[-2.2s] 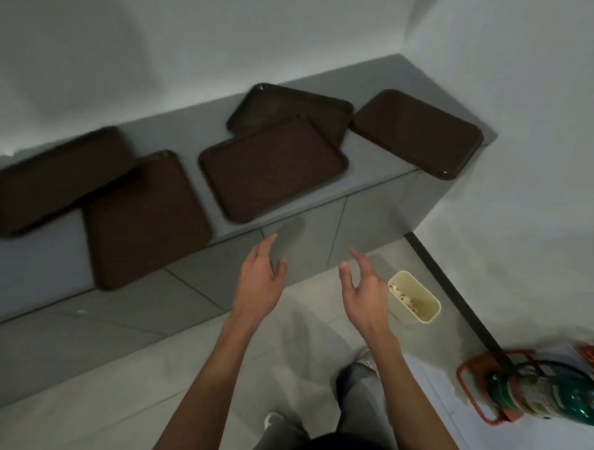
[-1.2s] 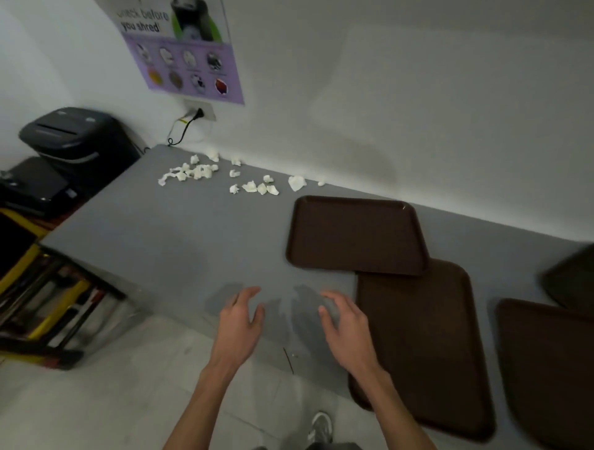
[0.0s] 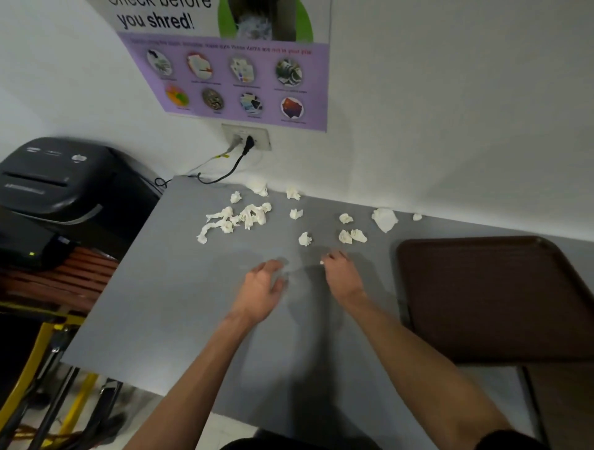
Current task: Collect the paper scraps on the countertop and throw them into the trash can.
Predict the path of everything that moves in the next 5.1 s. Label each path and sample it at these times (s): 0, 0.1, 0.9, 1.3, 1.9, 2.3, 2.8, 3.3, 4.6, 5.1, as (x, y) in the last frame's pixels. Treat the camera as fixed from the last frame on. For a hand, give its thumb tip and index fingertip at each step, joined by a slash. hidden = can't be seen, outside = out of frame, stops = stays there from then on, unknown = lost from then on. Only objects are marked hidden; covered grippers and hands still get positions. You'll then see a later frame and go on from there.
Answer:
crumpled white paper scrap: (323, 262) (327, 271) (417, 343) outside outside outside outside outside hidden hidden
crumpled white paper scrap: (304, 239) (304, 239) (356, 304) outside outside outside outside outside hidden hidden
left hand: (280, 280)/(281, 269) (290, 262)/(294, 251) (358, 307)/(362, 307) outside outside outside outside outside outside outside
right hand: (337, 278)/(330, 273) (339, 294)/(334, 286) (421, 351)/(417, 344) outside outside outside outside outside outside outside

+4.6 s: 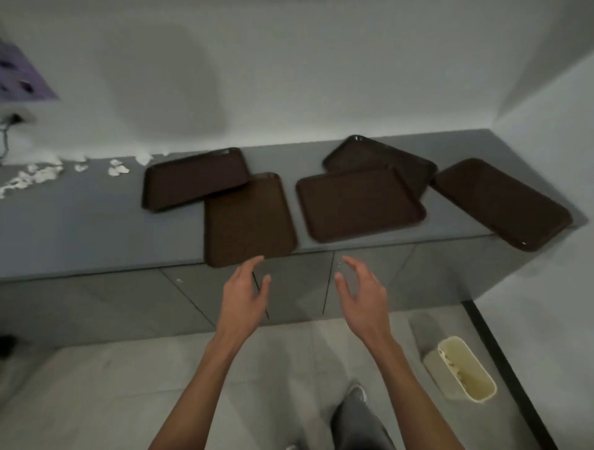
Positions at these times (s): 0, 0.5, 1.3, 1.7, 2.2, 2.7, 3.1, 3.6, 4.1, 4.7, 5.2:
two-lobed white paper scrap: (118, 171) (118, 171) (118, 171) (122, 169) (96, 193) (74, 197) (108, 182) (230, 215) (369, 271) (473, 321) (478, 355)
crumpled white paper scrap: (116, 162) (116, 162) (116, 162) (116, 162) (116, 162) (128, 167) (141, 172) (261, 233) (401, 309) (503, 351) (492, 378)
left hand: (267, 277)/(263, 259) (148, 246)/(143, 236) (106, 177)/(107, 170) (115, 174)/(125, 168) (88, 195)/(96, 192) (70, 196)/(77, 195) (107, 184)/(108, 178) (230, 223)/(232, 213) (366, 276)/(372, 270) (472, 325)/(476, 319) (481, 358)/(479, 356)
right hand: (339, 275)/(343, 260) (214, 222)/(214, 213) (140, 178)/(140, 174) (131, 165)/(133, 161) (101, 158)/(98, 152) (111, 185)/(105, 182) (130, 169)/(128, 159) (250, 230)/(253, 221) (395, 304)/(405, 301) (504, 347)/(510, 345) (496, 378)/(497, 375)

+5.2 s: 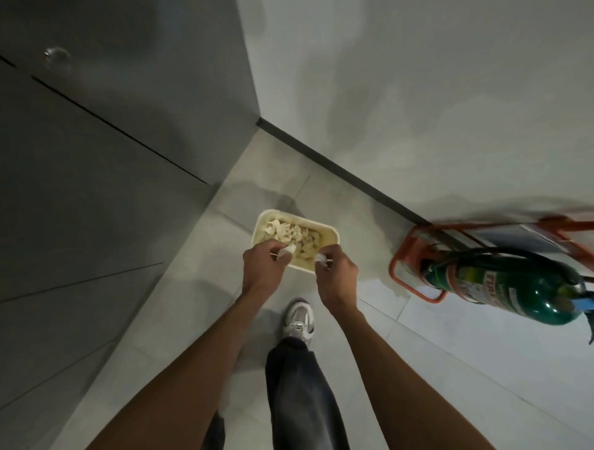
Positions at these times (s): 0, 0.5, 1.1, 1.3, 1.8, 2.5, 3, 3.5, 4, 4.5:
left hand: (291, 255)/(287, 250) (251, 275)/(238, 248) unknown
right hand: (322, 263)/(322, 255) (294, 278)/(299, 255) unknown

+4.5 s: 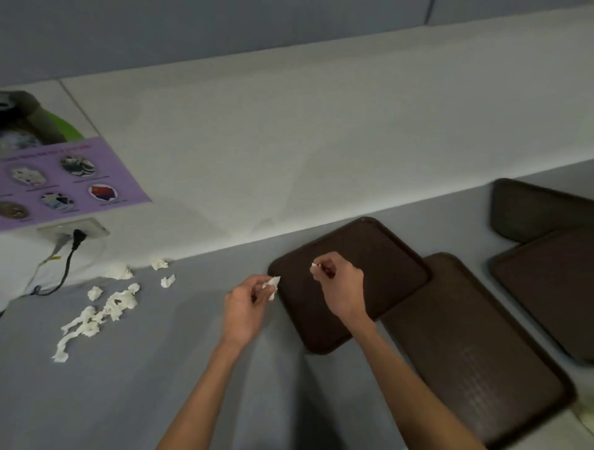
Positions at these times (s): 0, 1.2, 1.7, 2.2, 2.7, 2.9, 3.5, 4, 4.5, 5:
large white paper scrap: (272, 284) outside outside outside hidden hidden hidden hidden hidden hidden
tiny white paper scrap: (314, 266) outside outside outside hidden hidden hidden hidden hidden hidden
left hand: (272, 287)/(274, 282) outside outside outside outside outside outside outside outside (132, 406)/(129, 391)
right hand: (314, 268)/(316, 265) outside outside outside outside outside outside outside (318, 432)/(308, 413) (181, 360)/(184, 346)

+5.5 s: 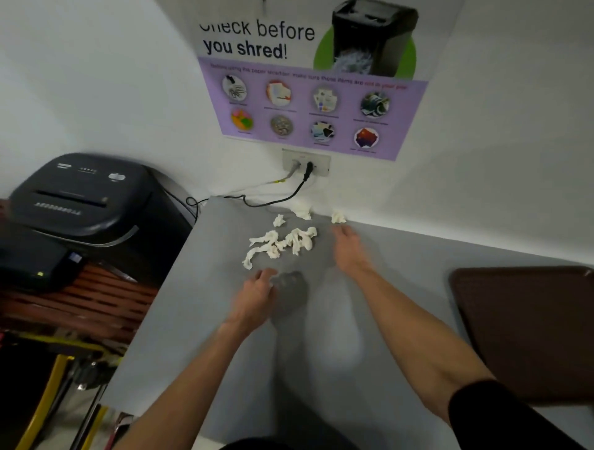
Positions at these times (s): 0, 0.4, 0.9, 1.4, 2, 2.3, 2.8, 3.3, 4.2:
crumpled white paper scrap: (341, 258) (338, 273) (367, 324) outside outside outside outside outside hidden
twisted white paper strip: (250, 258) (259, 270) (272, 286) (429, 412) outside outside outside outside hidden
left hand: (276, 287)/(276, 274) (244, 262)/(260, 248) (272, 291)/(272, 289) (436, 413)/(427, 418) outside outside outside outside outside
right hand: (339, 243)/(334, 232) (345, 288)/(338, 278) (369, 331)/(363, 327) outside outside outside outside outside outside

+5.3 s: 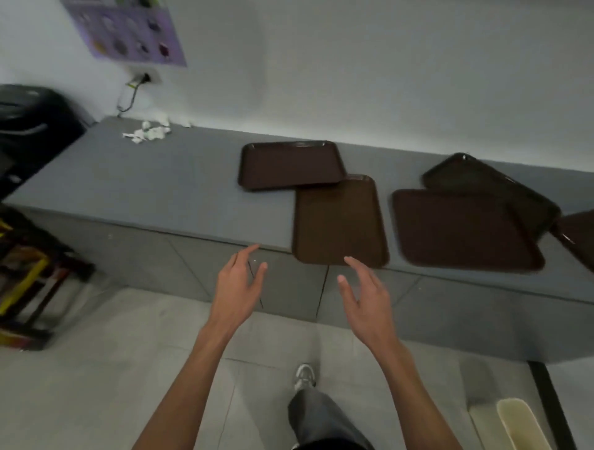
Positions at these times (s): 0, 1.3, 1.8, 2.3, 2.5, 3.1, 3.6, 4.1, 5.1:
crumpled white paper scrap: (187, 123) (187, 123) (182, 123) (178, 157) (184, 172) (255, 210) (409, 301) (586, 417) outside
crumpled white paper scrap: (136, 140) (136, 140) (137, 141) (140, 151) (147, 164) (228, 198) (381, 262) (543, 351) (548, 435)
left hand: (263, 264)/(257, 248) (115, 141)/(118, 137) (128, 145)/(135, 144) (134, 150)/(135, 150) (143, 164)/(147, 163) (227, 195)/(228, 193) (384, 260)/(388, 257) (544, 348)/(552, 348) (552, 440)/(548, 423)
right hand: (341, 277)/(345, 259) (159, 149)/(162, 144) (179, 128)/(180, 124) (177, 163)/(174, 160) (183, 174)/(176, 173) (250, 209)/(252, 205) (406, 300)/(411, 298) (587, 417)/(589, 418) outside

